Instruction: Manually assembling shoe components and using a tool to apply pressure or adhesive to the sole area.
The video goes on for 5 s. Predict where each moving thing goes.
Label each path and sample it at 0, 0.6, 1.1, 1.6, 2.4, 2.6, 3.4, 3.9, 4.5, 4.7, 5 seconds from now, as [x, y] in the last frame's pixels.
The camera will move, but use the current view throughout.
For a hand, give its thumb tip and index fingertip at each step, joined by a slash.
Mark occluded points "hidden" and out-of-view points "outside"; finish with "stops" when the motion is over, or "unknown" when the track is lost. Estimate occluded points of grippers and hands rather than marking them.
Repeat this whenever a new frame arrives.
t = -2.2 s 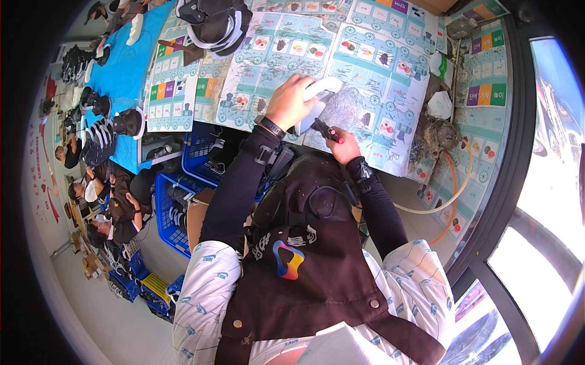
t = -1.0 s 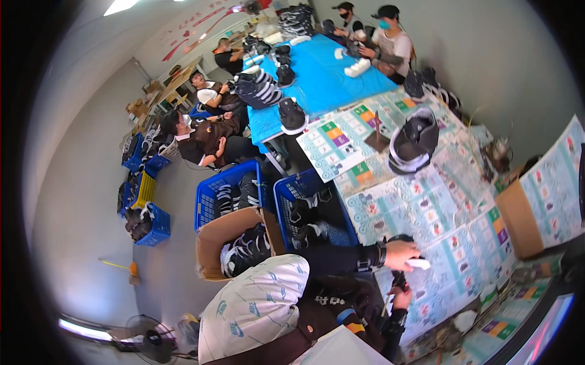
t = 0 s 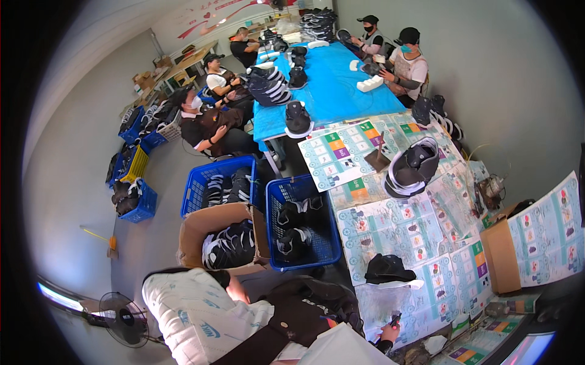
black and red glue spray gun: [394, 321] [393, 312] [390, 313] [386, 311] [377, 296] [372, 295] [373, 297] [377, 296] stops
left hand: [247, 306]/[243, 308] [249, 319]/[248, 322] [226, 312]/[225, 314] [293, 248]/[292, 246] [401, 282]/[404, 275] [398, 280]/[399, 272] [400, 285]/[397, 276] unknown
right hand: [387, 323]/[390, 322] [385, 316]/[388, 313] [381, 318]/[389, 311] [378, 312]/[382, 309] [373, 301]/[375, 298] [372, 301]/[372, 298] [372, 303]/[373, 301] [375, 303]/[377, 300] stops

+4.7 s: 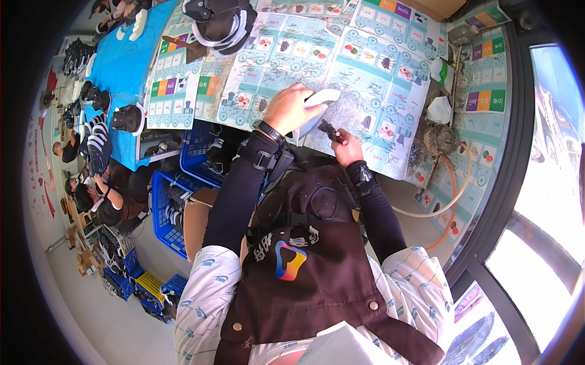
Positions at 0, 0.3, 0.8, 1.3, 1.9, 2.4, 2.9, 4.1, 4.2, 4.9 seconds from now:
black shoe upper with white trim: [314, 109] [314, 110] [314, 111] [311, 83] [321, 90] [319, 93] [318, 93] [304, 103] stops
black and red glue spray gun: [331, 131] [332, 131] [327, 134] [339, 126] [346, 110] [344, 116] [351, 114] [333, 121] stops
left hand: [324, 105]/[311, 101] [323, 106]/[311, 101] [323, 107]/[314, 100] [293, 100]/[293, 85] [314, 105]/[307, 95] [312, 107]/[305, 97] [309, 111]/[302, 98] [280, 123]/[277, 111] stops
right hand: [337, 139]/[336, 134] [337, 138]/[337, 134] [334, 140]/[332, 134] [341, 138]/[339, 130] [347, 119]/[347, 112] [347, 124]/[348, 117] [353, 122]/[355, 119] [337, 130]/[338, 122] [336, 130]/[336, 122] [335, 130]/[333, 126]

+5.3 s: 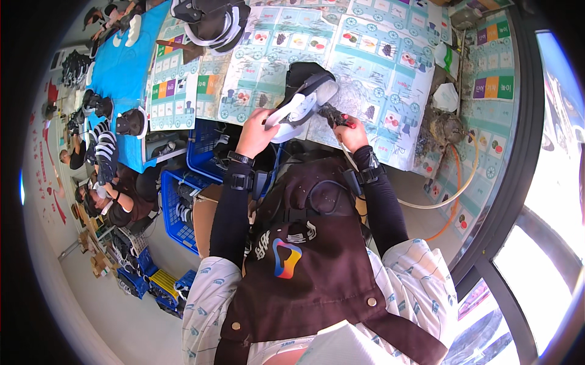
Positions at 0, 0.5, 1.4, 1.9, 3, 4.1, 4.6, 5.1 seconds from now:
black shoe upper with white trim: [305, 97] [305, 97] [305, 98] [305, 98] [277, 69] [297, 78] stops
black and red glue spray gun: [334, 116] [336, 117] [331, 125] [337, 112] [386, 116] [382, 121] [350, 110] [353, 116]
right hand: [336, 127]/[334, 123] [339, 127]/[337, 121] [334, 134]/[332, 130] [337, 122]/[336, 117] [385, 129]/[381, 119] [384, 133]/[381, 127] [355, 117]/[356, 113] [359, 123]/[358, 118]

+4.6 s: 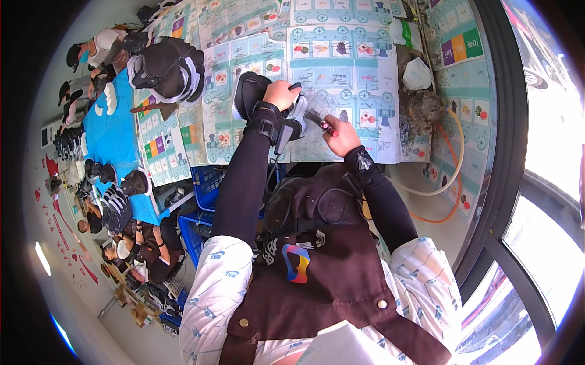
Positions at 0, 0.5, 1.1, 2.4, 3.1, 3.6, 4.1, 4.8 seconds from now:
black shoe upper with white trim: [267, 108] [267, 107] [263, 115] [273, 106] [273, 111] [271, 112] [270, 109] [278, 123]
black and red glue spray gun: [321, 123] [325, 128] [320, 137] [333, 120] [328, 124] [325, 131] [337, 122] [376, 125]
left hand: [301, 86]/[290, 90] [301, 88]/[290, 91] [296, 104]/[288, 103] [301, 121]/[295, 113] [299, 128]/[294, 121] [298, 129]/[291, 121] [291, 123]/[285, 117] [238, 129]/[241, 117]
right hand: [328, 129]/[327, 124] [333, 134]/[331, 129] [328, 141]/[327, 137] [341, 124]/[339, 118] [338, 126]/[336, 121] [333, 135]/[332, 128] [340, 129]/[337, 120] [315, 108]/[322, 104]

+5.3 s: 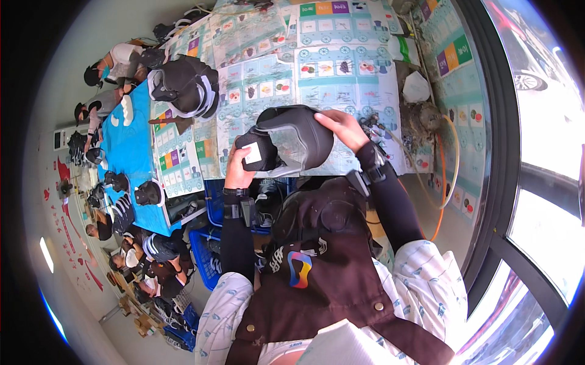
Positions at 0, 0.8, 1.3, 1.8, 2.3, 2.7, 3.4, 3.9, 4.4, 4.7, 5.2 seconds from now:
black shoe upper with white trim: [288, 140] [284, 130] [287, 121] [287, 119] [285, 116] [282, 117] [283, 118] [287, 122] [283, 130] [283, 131] [277, 143]
black and red glue spray gun: [373, 128] [372, 125] [341, 145] [350, 149] [357, 145] [362, 140] [350, 141] [351, 143] [353, 151] [355, 146] [373, 132]
left hand: [247, 146]/[251, 135] [252, 122]/[253, 121] [262, 114]/[262, 114] [259, 115]/[261, 116] [256, 112]/[258, 108] [255, 110]/[257, 105] [263, 108]/[265, 99] [269, 116]/[274, 108] [265, 122]/[269, 114] [261, 123]/[263, 114] [248, 156]/[246, 152]
right hand: [319, 115]/[318, 115] [373, 134]/[376, 125] [344, 152]/[344, 143] [356, 156]/[356, 148] [362, 151]/[359, 141] [366, 151]/[362, 143] [362, 148]/[353, 139] [361, 150]/[355, 141] [362, 157]/[357, 147] [364, 152]/[357, 144] [376, 139]/[378, 120]

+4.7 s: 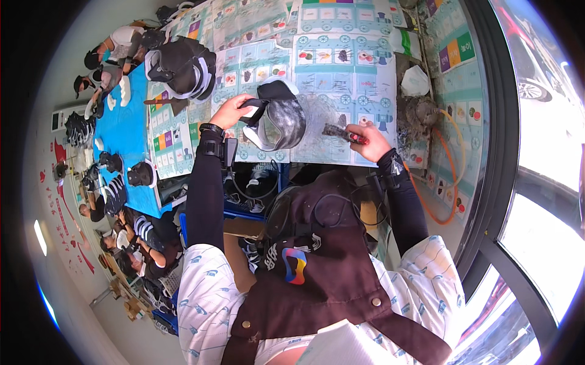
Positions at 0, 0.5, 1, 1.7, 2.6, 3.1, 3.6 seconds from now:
black shoe upper with white trim: [276, 116] [276, 124] [228, 156] [228, 157] [227, 166] stops
black and red glue spray gun: [345, 134] [375, 117] [361, 105] [352, 113] [364, 110] stops
black shoe upper with white trim: hidden hidden hidden [215, 222] [215, 222] [244, 194] [255, 194]
left hand: [252, 107]/[256, 98] [237, 140]/[236, 135] [193, 184]/[196, 185] [186, 187]/[189, 188] [222, 185]/[226, 187] [265, 198]/[265, 198] [278, 193]/[279, 198]
right hand: [355, 142]/[348, 132] [370, 130]/[373, 111] [341, 126]/[338, 120] [323, 140]/[320, 133] [293, 155]/[289, 149] [268, 167]/[265, 163] [273, 177]/[271, 174]

